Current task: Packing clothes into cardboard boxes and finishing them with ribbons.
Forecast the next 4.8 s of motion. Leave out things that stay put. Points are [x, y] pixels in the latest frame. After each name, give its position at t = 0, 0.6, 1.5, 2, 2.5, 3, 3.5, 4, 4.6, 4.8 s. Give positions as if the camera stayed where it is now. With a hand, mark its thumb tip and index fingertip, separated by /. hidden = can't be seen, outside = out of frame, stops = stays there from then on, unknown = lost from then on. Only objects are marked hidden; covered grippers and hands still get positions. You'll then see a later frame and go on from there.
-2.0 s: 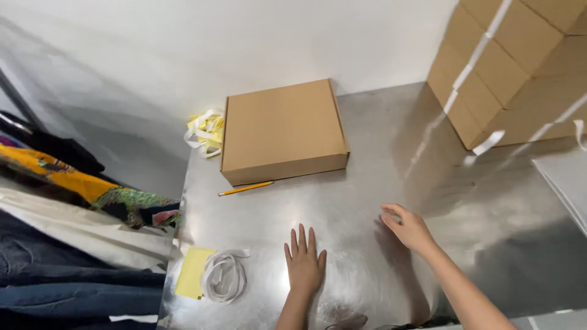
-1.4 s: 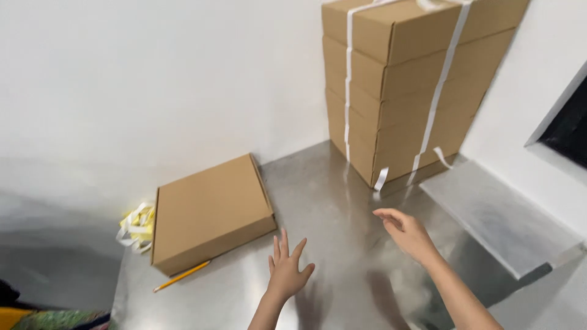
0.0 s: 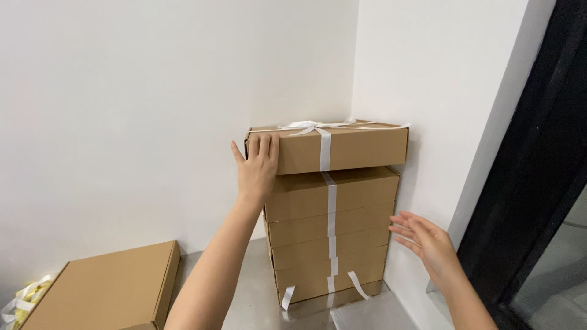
brown cardboard box: [327, 144] [290, 177] outside outside outside outside stops
long white ribbon: [316, 126] [277, 151] [119, 297] outside outside outside stops
yellow paper note: [309, 128] [286, 139] [133, 239] outside outside outside outside outside outside outside
left hand: [261, 159]/[273, 135] [205, 199]/[221, 178] outside outside outside outside outside outside outside outside
right hand: [411, 220]/[399, 216] [371, 171]/[361, 168] outside/[279, 328] outside outside outside outside outside outside outside

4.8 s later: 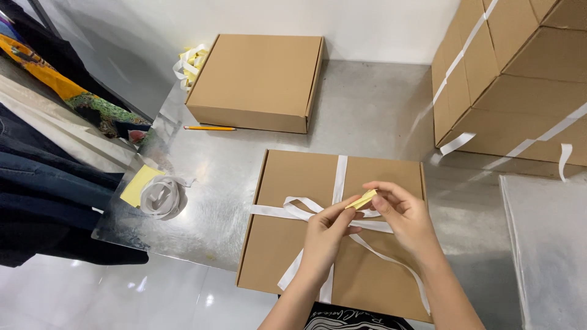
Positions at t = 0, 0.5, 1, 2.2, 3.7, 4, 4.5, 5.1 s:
yellow paper note: [362, 200] [362, 198] [319, 183] [325, 201] [151, 208] [136, 201] [141, 184] [148, 185]
left hand: [353, 209]/[363, 196] [354, 212]/[360, 196] [313, 199]/[315, 192] [294, 198]/[295, 186] [124, 207]/[135, 203] [119, 206]/[122, 198] [121, 186]/[124, 179] [129, 188]/[130, 181]
right hand: [374, 197]/[364, 189] [365, 206]/[367, 178] [321, 194]/[319, 180] [327, 178]/[329, 158] [166, 193]/[170, 194] [143, 188]/[153, 192] [156, 174]/[160, 177] [167, 175]/[170, 175]

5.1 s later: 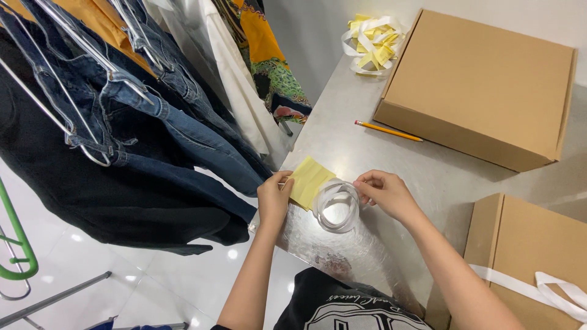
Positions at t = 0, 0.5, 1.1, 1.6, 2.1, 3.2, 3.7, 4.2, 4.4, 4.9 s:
long white ribbon: [550, 293] [550, 293] [550, 293] [550, 293] [558, 290] outside outside outside outside outside
left hand: [290, 182]/[291, 173] [301, 188]/[297, 175] [316, 181]/[318, 191] [548, 302]/[539, 322] [578, 329]/[572, 297] outside outside outside outside outside
right hand: [358, 186]/[356, 186] [362, 194]/[361, 192] [410, 207]/[405, 211] outside outside outside outside outside outside outside

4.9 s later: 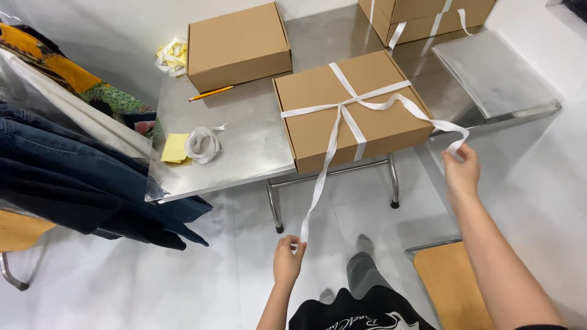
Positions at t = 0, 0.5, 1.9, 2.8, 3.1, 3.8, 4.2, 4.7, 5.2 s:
left hand: [303, 243]/[301, 246] [331, 210]/[332, 209] [362, 181]/[363, 180] [342, 197]/[347, 187] [338, 208]/[337, 196] [334, 206]/[338, 199] [340, 158]/[341, 149] [344, 94]/[338, 92] [342, 83]/[337, 88]
right hand: [444, 153]/[452, 144] [361, 146]/[364, 137] [356, 151]/[348, 150] [350, 225]/[347, 222] [359, 207]/[354, 200] [352, 169]/[346, 166] [376, 124]/[370, 120] [359, 73]/[356, 80] [336, 66]/[329, 71]

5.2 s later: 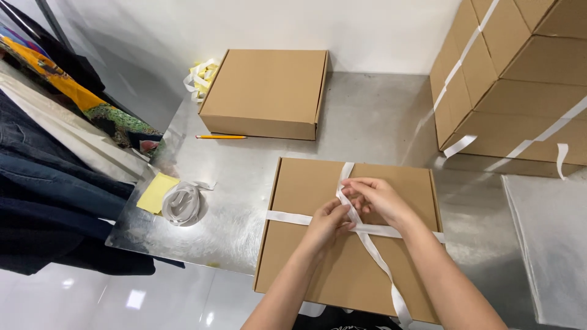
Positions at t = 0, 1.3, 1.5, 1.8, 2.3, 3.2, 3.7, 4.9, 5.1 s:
brown cardboard box: [353, 234] [353, 234] [353, 234] [353, 234] [352, 233] [364, 302] outside [429, 227] [400, 208]
long white ribbon: [354, 218] [271, 213] [273, 212] [272, 213] [258, 215] [355, 285] [349, 248] [245, 236] [239, 248]
left hand: [350, 206]/[348, 200] [240, 217]/[242, 211] [242, 238]/[246, 237] [237, 255]/[240, 248] [234, 265]/[243, 259] [342, 282]/[344, 256] [355, 234]/[350, 237] [246, 188]/[247, 193] [249, 209]/[251, 213]
right hand: [351, 182]/[343, 180] [321, 215]/[320, 209] [335, 236]/[331, 228] [358, 282]/[407, 289] [351, 282]/[358, 292] outside outside [467, 277]/[462, 278] [406, 262]/[412, 277]

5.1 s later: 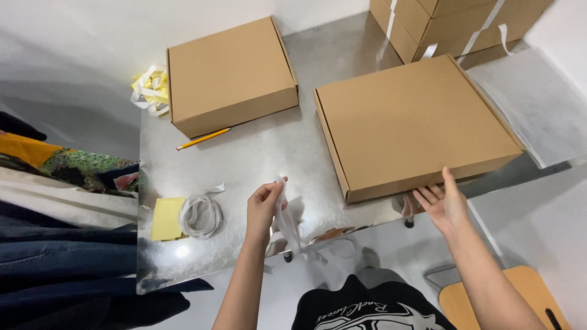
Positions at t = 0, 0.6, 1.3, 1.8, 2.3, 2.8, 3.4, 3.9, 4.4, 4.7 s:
long white ribbon: [288, 225] [330, 239] [492, 250] outside outside outside [576, 275] outside outside outside
left hand: [284, 183]/[286, 187] [340, 232]/[340, 229] [498, 277]/[498, 268] outside/[576, 289] outside outside outside/[578, 195] outside outside outside
right hand: [443, 163]/[444, 179] [399, 211]/[384, 214] [496, 253]/[468, 237] outside outside outside outside outside outside outside

